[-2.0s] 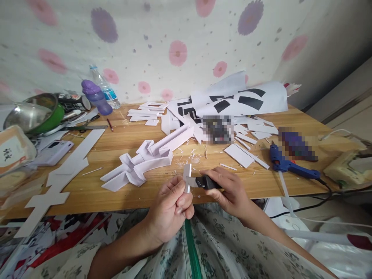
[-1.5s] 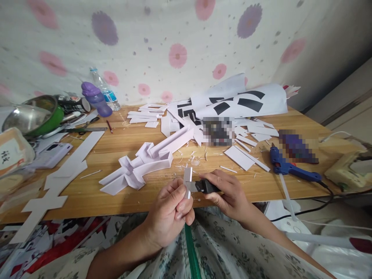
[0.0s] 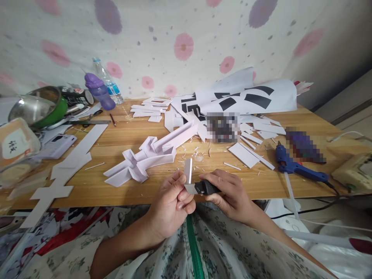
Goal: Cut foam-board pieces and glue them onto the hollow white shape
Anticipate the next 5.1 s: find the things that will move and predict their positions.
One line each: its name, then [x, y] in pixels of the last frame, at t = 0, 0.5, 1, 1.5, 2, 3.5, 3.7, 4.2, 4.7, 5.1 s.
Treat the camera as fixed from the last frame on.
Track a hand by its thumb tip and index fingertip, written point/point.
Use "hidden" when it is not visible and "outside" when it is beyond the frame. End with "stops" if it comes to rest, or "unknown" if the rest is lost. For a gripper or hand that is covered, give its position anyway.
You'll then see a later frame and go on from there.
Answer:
small white foam-board strip: [188, 174] [190, 178] [191, 177] [191, 180] [192, 179] [193, 185] [193, 186] [194, 190] [193, 191] [179, 188]
black utility knife: [211, 188] [214, 181] [214, 182] [215, 180] [219, 167] [215, 184] [214, 183] [214, 180] [215, 169] [218, 167]
left hand: [190, 176]/[181, 185] [191, 179]/[182, 193] [192, 179]/[182, 192] [192, 180]/[184, 195] [194, 180]/[185, 192] [195, 181]/[187, 170] [193, 182]/[186, 173] [194, 184]/[188, 176] [193, 182]/[187, 175] [178, 184]/[173, 176]
right hand: [208, 199]/[200, 178] [210, 190]/[202, 172] [211, 190]/[203, 172] [210, 189]/[203, 171] [213, 171]/[208, 160] [211, 183]/[207, 183] [211, 183]/[206, 182] [211, 179]/[206, 179] [213, 167]/[213, 168] [204, 168]/[204, 158]

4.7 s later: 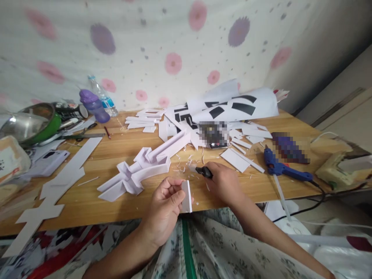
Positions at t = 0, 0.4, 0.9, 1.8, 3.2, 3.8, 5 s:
small white foam-board strip: [187, 197] [173, 195] [160, 207] [176, 188] [179, 180] [180, 184] [176, 193]
black utility knife: [209, 174] [211, 172] [216, 175] [216, 175] [199, 185] [199, 184] [207, 171]
left hand: [186, 188]/[181, 182] [172, 192]/[167, 184] [146, 209]/[147, 202] [178, 184]/[180, 193] [180, 171]/[178, 185] [181, 172]/[179, 185] [174, 185]/[175, 195]
right hand: [207, 172]/[207, 173] [199, 173]/[198, 163] [167, 208]/[168, 210] [187, 177]/[182, 173] [198, 194]/[192, 176] [199, 194]/[193, 177] [203, 174]/[203, 167]

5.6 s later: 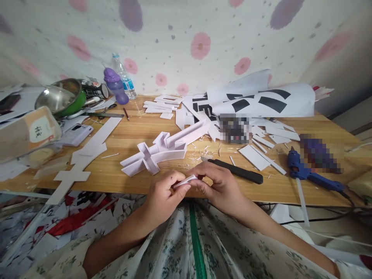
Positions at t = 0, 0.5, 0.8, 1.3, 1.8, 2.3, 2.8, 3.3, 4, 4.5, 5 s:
small white foam-board strip: [185, 181] [199, 182] [198, 174] [199, 173] [200, 177] [200, 178] [201, 180] [203, 185] [202, 181] [201, 181] [203, 184]
black utility knife: [232, 169] [231, 168] [228, 164] [221, 179] [221, 177] [221, 180] [223, 178] [225, 173] [223, 177] [227, 168] [228, 171]
left hand: [186, 184]/[185, 186] [201, 179]/[197, 176] [199, 170]/[195, 174] [202, 172]/[198, 173] [202, 174]/[198, 173] [202, 175]/[198, 174] [203, 176]/[198, 176] [205, 177]/[201, 181] [204, 177]/[201, 175] [204, 177]/[200, 178] [205, 178]/[200, 181]
right hand: [193, 182]/[189, 177] [211, 169]/[210, 156] [222, 167]/[222, 160] [215, 188]/[213, 170] [216, 187]/[213, 168] [216, 189]/[214, 169] [217, 187]/[214, 168] [218, 181]/[217, 165] [218, 185]/[215, 169] [219, 173]/[218, 162] [219, 176]/[218, 163]

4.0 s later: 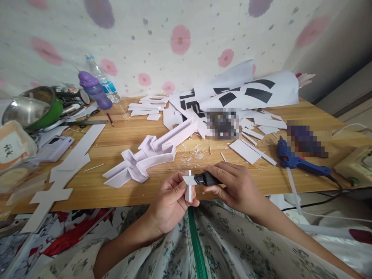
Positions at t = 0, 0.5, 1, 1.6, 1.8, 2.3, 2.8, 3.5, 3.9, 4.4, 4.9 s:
small white foam-board strip: [189, 187] [188, 186] [190, 189] [200, 187] [200, 186] [190, 183] [184, 183] [176, 180] [117, 179] hidden hidden
black utility knife: [211, 179] [216, 167] [216, 171] [222, 169] stops
left hand: [190, 183]/[188, 180] [190, 182]/[188, 182] [192, 183]/[187, 186] [203, 181]/[197, 186] [205, 180]/[198, 185] [194, 178]/[189, 182] [187, 178]/[183, 182] [167, 180]/[172, 180] [121, 177]/[122, 179] [134, 175]/[134, 179] [138, 174]/[137, 181]
right hand: [207, 188]/[203, 170] [209, 174]/[208, 161] [208, 177]/[207, 163] [213, 175]/[203, 169] [207, 171]/[206, 176] [225, 119]/[224, 120] [216, 123]/[216, 118] [182, 180]/[182, 180] [205, 180]/[200, 179] [216, 189]/[211, 190] [212, 194]/[206, 193]

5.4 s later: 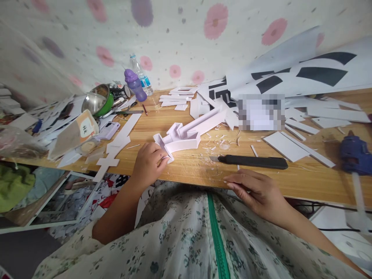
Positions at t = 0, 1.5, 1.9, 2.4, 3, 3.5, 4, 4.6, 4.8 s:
small white foam-board strip: hidden [197, 158] [218, 159] [208, 157] [207, 157] [205, 157] [207, 159] [209, 161] [211, 164]
black utility knife: [251, 161] [245, 153] [232, 157] [232, 166] [230, 167] [230, 167] [231, 169] [234, 163] [239, 159]
left hand: [166, 156]/[166, 159] [191, 163]/[189, 161] [216, 166]/[211, 163] [207, 158]/[204, 161] [208, 160]/[203, 165] [207, 159]/[202, 167] [208, 160]/[205, 168] [211, 161]/[203, 171] [214, 161]/[205, 173]
right hand: [232, 184]/[225, 183] [239, 156]/[235, 150] [234, 154]/[224, 154] [228, 175]/[224, 157] [224, 176]/[221, 157] [223, 173]/[220, 155] [226, 175]/[221, 156] [227, 169]/[224, 155] [232, 165]/[228, 150]

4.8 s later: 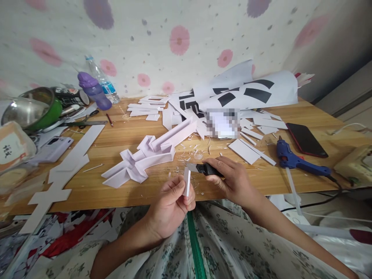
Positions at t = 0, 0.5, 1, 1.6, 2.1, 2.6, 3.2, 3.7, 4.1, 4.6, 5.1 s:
small white foam-board strip: [187, 182] [187, 180] [190, 185] [210, 196] [192, 183] [175, 180] [152, 186] [152, 188] [150, 187] [148, 186] [145, 186]
black utility knife: [212, 170] [211, 174] [217, 169] [220, 168] stops
blue hot glue gun: [294, 160] [294, 160] [294, 160] [294, 160] [291, 159] [259, 167] [200, 182] [198, 183] [198, 182] [200, 183] [203, 183]
left hand: [189, 180]/[182, 193] [189, 180]/[181, 194] [192, 186]/[187, 195] [196, 196]/[203, 197] [180, 182]/[183, 186] [165, 180]/[165, 181] [139, 185]/[142, 186] [141, 186]/[143, 188] [139, 185]/[142, 188] [134, 185]/[137, 188] [128, 187]/[128, 186]
right hand: [207, 179]/[202, 164] [206, 182]/[201, 166] [203, 172]/[202, 160] [264, 173]/[255, 162] [314, 170]/[302, 164] unknown

